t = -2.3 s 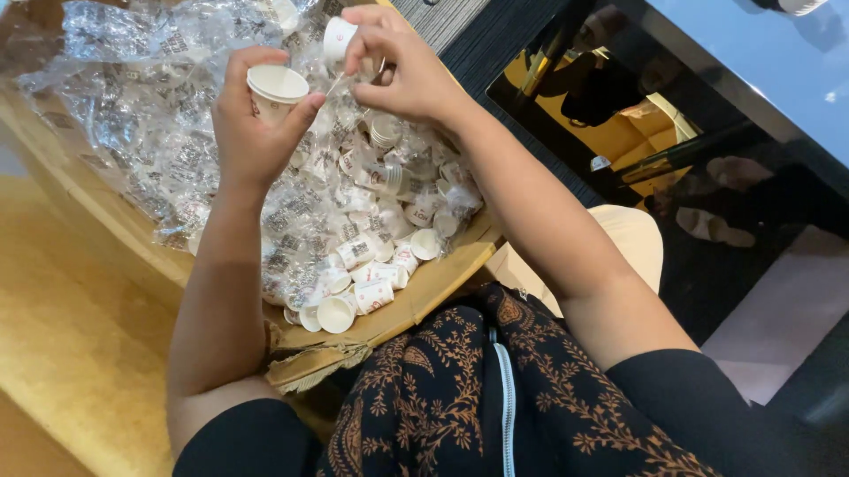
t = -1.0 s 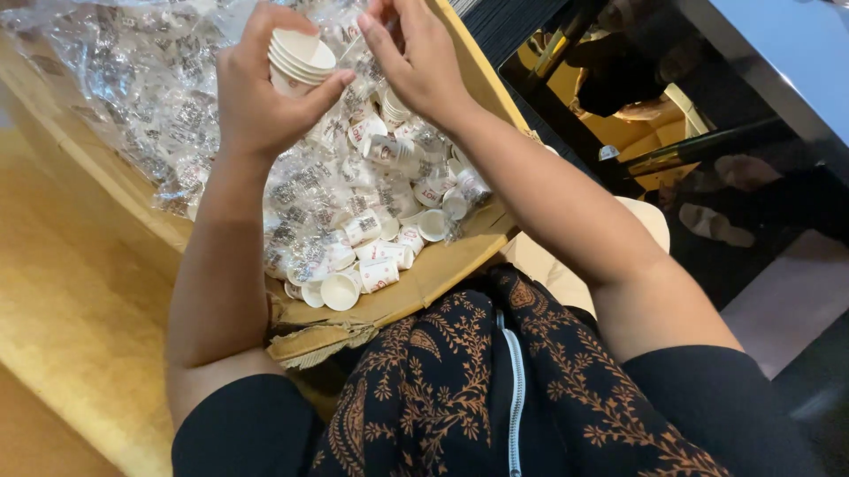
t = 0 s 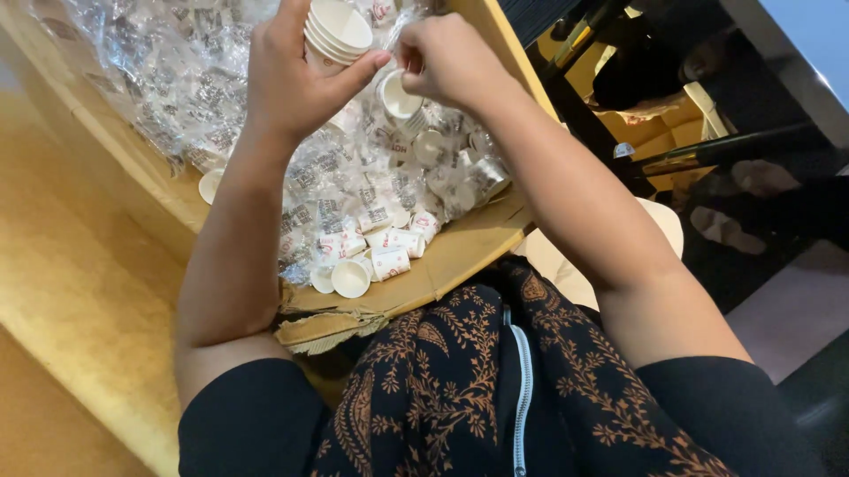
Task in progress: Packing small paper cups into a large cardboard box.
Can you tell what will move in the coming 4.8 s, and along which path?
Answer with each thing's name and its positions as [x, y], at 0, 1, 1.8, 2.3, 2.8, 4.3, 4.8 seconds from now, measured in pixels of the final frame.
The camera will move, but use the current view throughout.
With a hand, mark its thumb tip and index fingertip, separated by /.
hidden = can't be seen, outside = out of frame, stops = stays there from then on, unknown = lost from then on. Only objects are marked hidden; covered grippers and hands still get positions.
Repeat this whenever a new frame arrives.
stack of white paper cups: [336, 36] [339, 35] [322, 40] [325, 53] [228, 59] [257, 52] [205, 43]
small white paper cup: [399, 94] [399, 94] [417, 120] [365, 62] hidden hidden hidden
clear printed plastic wrapping: [186, 73] [186, 73] [186, 73] [186, 73] [324, 105] [333, 130] [352, 69]
left hand: [378, 62]/[339, 7] [384, 72]/outside [363, 61]/[325, 11] [370, 85]/[331, 13] [292, 57]/[203, 4] [315, 59]/[270, 18] [249, 11]/[220, 25]
right hand: [407, 73]/[410, 60] [401, 15]/outside [408, 99]/[404, 102] [344, 68]/[340, 28] [332, 224]/[275, 227] [298, 51]/[292, 47] [318, 141]/[312, 133]

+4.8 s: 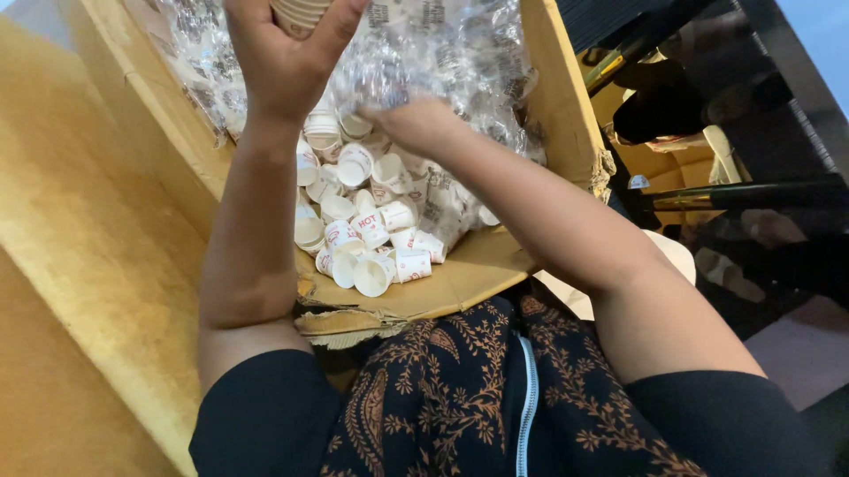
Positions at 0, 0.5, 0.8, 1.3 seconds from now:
stack of white paper cups: [302, 13] [392, 22] [390, 33] [340, 12]
clear printed plastic wrapping: [418, 66] [453, 117] [453, 117] [447, 73]
right hand: [367, 130]/[362, 121] outside/[439, 11] [416, 35]/outside [397, 144]/[385, 127]

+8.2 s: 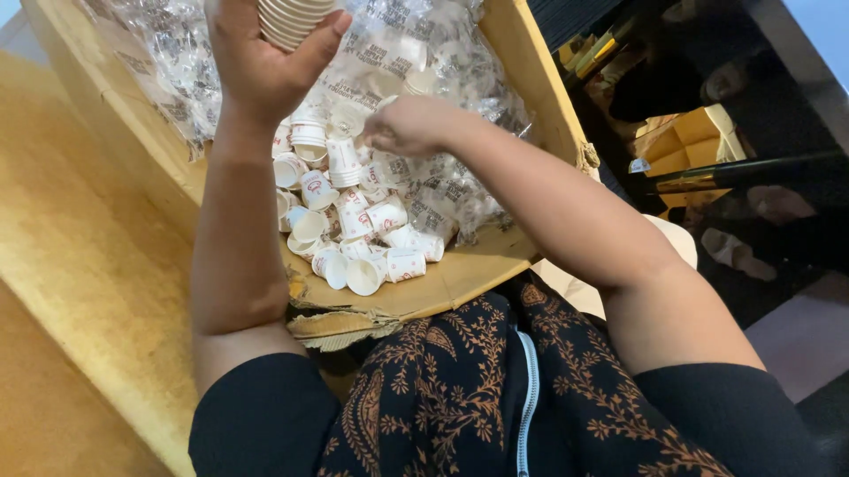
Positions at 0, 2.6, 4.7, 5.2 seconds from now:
stack of white paper cups: [295, 19] [377, 55] hidden [350, 29]
clear printed plastic wrapping: [411, 66] [411, 66] [434, 119] [438, 104]
left hand: [339, 25]/outside [394, 90]/[390, 7] unknown
right hand: [372, 142]/[367, 137] [361, 220]/[329, 215] [478, 142]/[467, 117] [492, 152]/[486, 129]

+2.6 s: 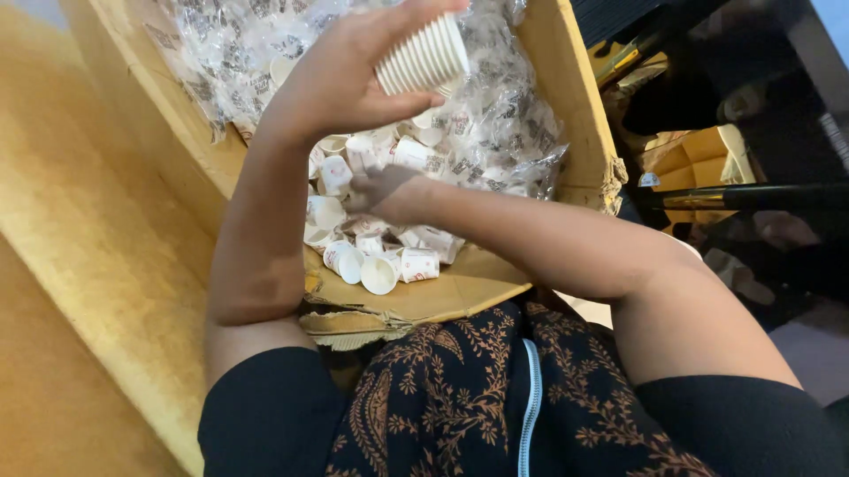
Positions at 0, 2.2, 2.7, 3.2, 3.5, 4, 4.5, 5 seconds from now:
stack of white paper cups: [422, 57] hidden [397, 29] [406, 45] [408, 39] [412, 39] [422, 69] [386, 24]
clear printed plastic wrapping: [478, 113] [460, 126] [469, 111] [472, 144] stops
right hand: [376, 217]/[345, 209] [501, 154]/[492, 128] [515, 165]/[511, 141] unknown

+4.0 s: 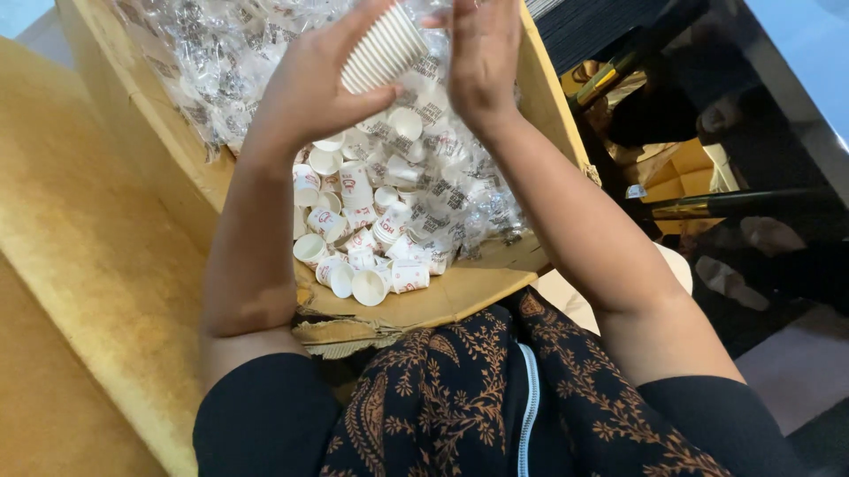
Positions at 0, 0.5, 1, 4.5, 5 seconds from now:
stack of white paper cups: [383, 50] [394, 79] [357, 38] hidden [377, 48]
left hand: [393, 89]/[385, 4] [401, 122]/[415, 26] [379, 70]/[360, 3] unknown
right hand: [437, 31]/outside [405, 213]/[381, 202] [414, 125]/[398, 80] [400, 212]/[396, 196] [440, 14]/[439, 25]

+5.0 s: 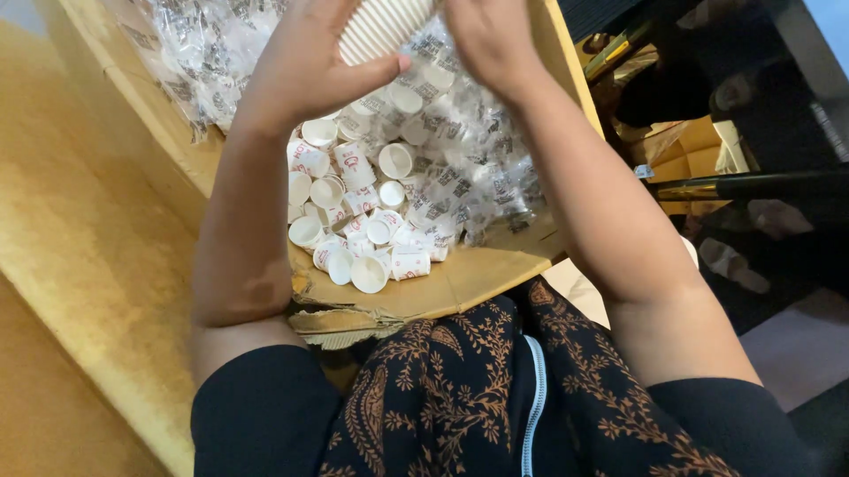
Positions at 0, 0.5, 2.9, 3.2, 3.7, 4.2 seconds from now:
stack of white paper cups: [385, 27] [356, 11] hidden [378, 22] stops
left hand: [392, 72]/outside [392, 35]/outside unknown
right hand: outside/[449, 4] [381, 236]/[368, 215] [391, 130]/[395, 124] [405, 121]/[412, 103] unknown

